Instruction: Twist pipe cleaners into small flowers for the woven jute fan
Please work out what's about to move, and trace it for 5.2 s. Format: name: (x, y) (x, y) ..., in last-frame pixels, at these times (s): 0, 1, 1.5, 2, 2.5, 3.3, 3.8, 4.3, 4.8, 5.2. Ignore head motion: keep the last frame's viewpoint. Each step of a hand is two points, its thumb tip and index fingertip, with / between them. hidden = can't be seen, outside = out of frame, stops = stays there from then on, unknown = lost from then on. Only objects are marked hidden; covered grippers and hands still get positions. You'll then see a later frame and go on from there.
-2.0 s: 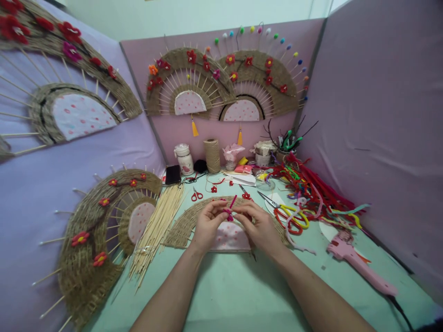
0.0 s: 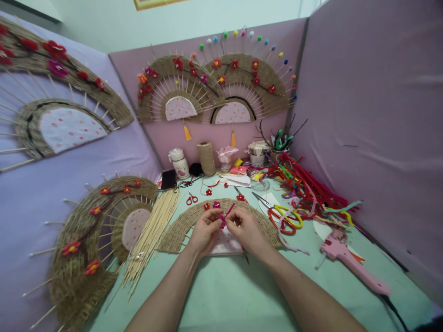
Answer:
magenta pipe cleaner flower: (224, 219) (217, 224) (217, 219) (220, 221) (222, 221) (224, 226) (218, 221) (219, 223) (222, 223) (227, 231)
left hand: (224, 221)/(221, 213) (218, 222)/(213, 216) (219, 218)/(213, 213) (220, 220)/(217, 215) (222, 221)/(218, 215) (223, 223)/(220, 215) (218, 218)/(216, 211) (222, 223)/(219, 214) (223, 221)/(217, 216) (224, 226)/(219, 221)
right hand: (229, 220)/(228, 224) (222, 224)/(223, 228) (222, 226)/(221, 229) (225, 224)/(223, 230) (227, 222)/(226, 226) (227, 222)/(229, 226) (227, 224)/(220, 217) (226, 225)/(220, 223) (225, 219)/(227, 227) (224, 225)/(227, 230)

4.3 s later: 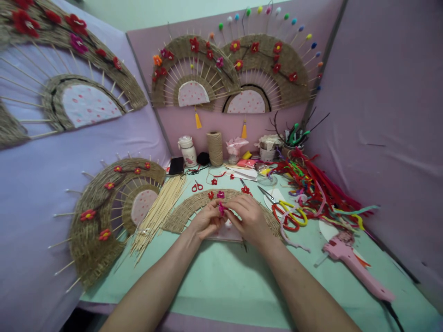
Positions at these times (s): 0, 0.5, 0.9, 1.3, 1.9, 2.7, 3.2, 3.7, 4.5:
magenta pipe cleaner flower: (221, 209) (224, 209) (228, 217) (232, 222) (225, 208) (225, 208) (221, 208) (228, 218) (225, 210)
left hand: (224, 209)/(222, 201) (225, 208)/(220, 203) (226, 213)/(222, 208) (226, 217)/(226, 213) (222, 205)/(219, 201) (223, 207)/(221, 204) (222, 206)/(219, 202) (226, 212)/(223, 207) (226, 209)/(221, 203)
right hand: (228, 211)/(222, 209) (228, 206)/(229, 214) (227, 212)/(229, 217) (228, 217)/(231, 219) (227, 210)/(225, 209) (229, 206)/(229, 210) (226, 209)/(225, 209) (227, 212)/(229, 217) (228, 209)/(228, 213)

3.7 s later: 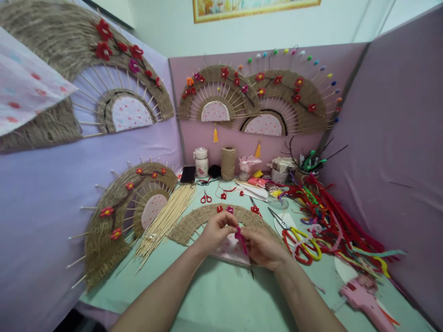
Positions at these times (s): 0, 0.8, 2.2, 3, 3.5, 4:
magenta pipe cleaner flower: (239, 235) (237, 226) (238, 221) stops
right hand: (239, 228)/(240, 234) (240, 226)/(240, 229) (242, 220)/(243, 227) (244, 219)/(243, 224) (242, 221)/(241, 227) (245, 218)/(244, 221)

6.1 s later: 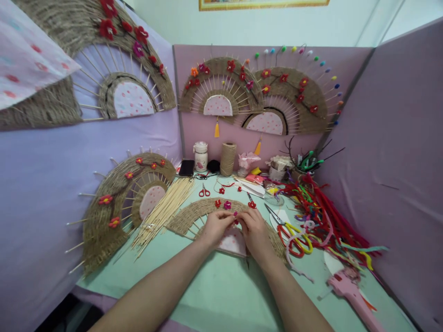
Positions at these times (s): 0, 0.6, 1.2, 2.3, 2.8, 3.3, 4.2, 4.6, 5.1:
right hand: (240, 218)/(234, 218) (242, 215)/(237, 215) (240, 216)/(241, 218) (241, 218)/(239, 217) (240, 216)/(242, 215) (242, 215)/(245, 213) (242, 214)/(242, 219) stops

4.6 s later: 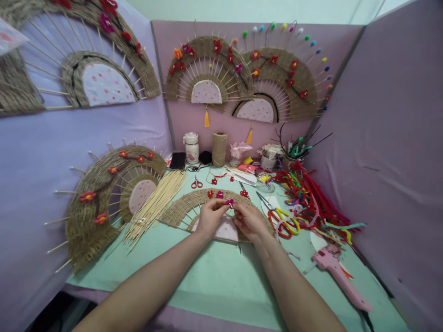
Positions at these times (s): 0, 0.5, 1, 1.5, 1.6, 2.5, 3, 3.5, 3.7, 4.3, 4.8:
left hand: (231, 205)/(229, 202) (229, 204)/(226, 201) (230, 203)/(229, 200) (229, 202)/(227, 201) (229, 202)/(228, 201) (229, 203)/(229, 201) (228, 204)/(230, 204) (229, 205)/(230, 204) (229, 202)/(230, 204) (223, 198)/(224, 201) (228, 203)/(228, 201)
right hand: (233, 203)/(238, 210) (232, 202)/(235, 210) (234, 202)/(235, 209) (233, 203)/(231, 201) (233, 203)/(232, 203) (233, 204)/(231, 204) stops

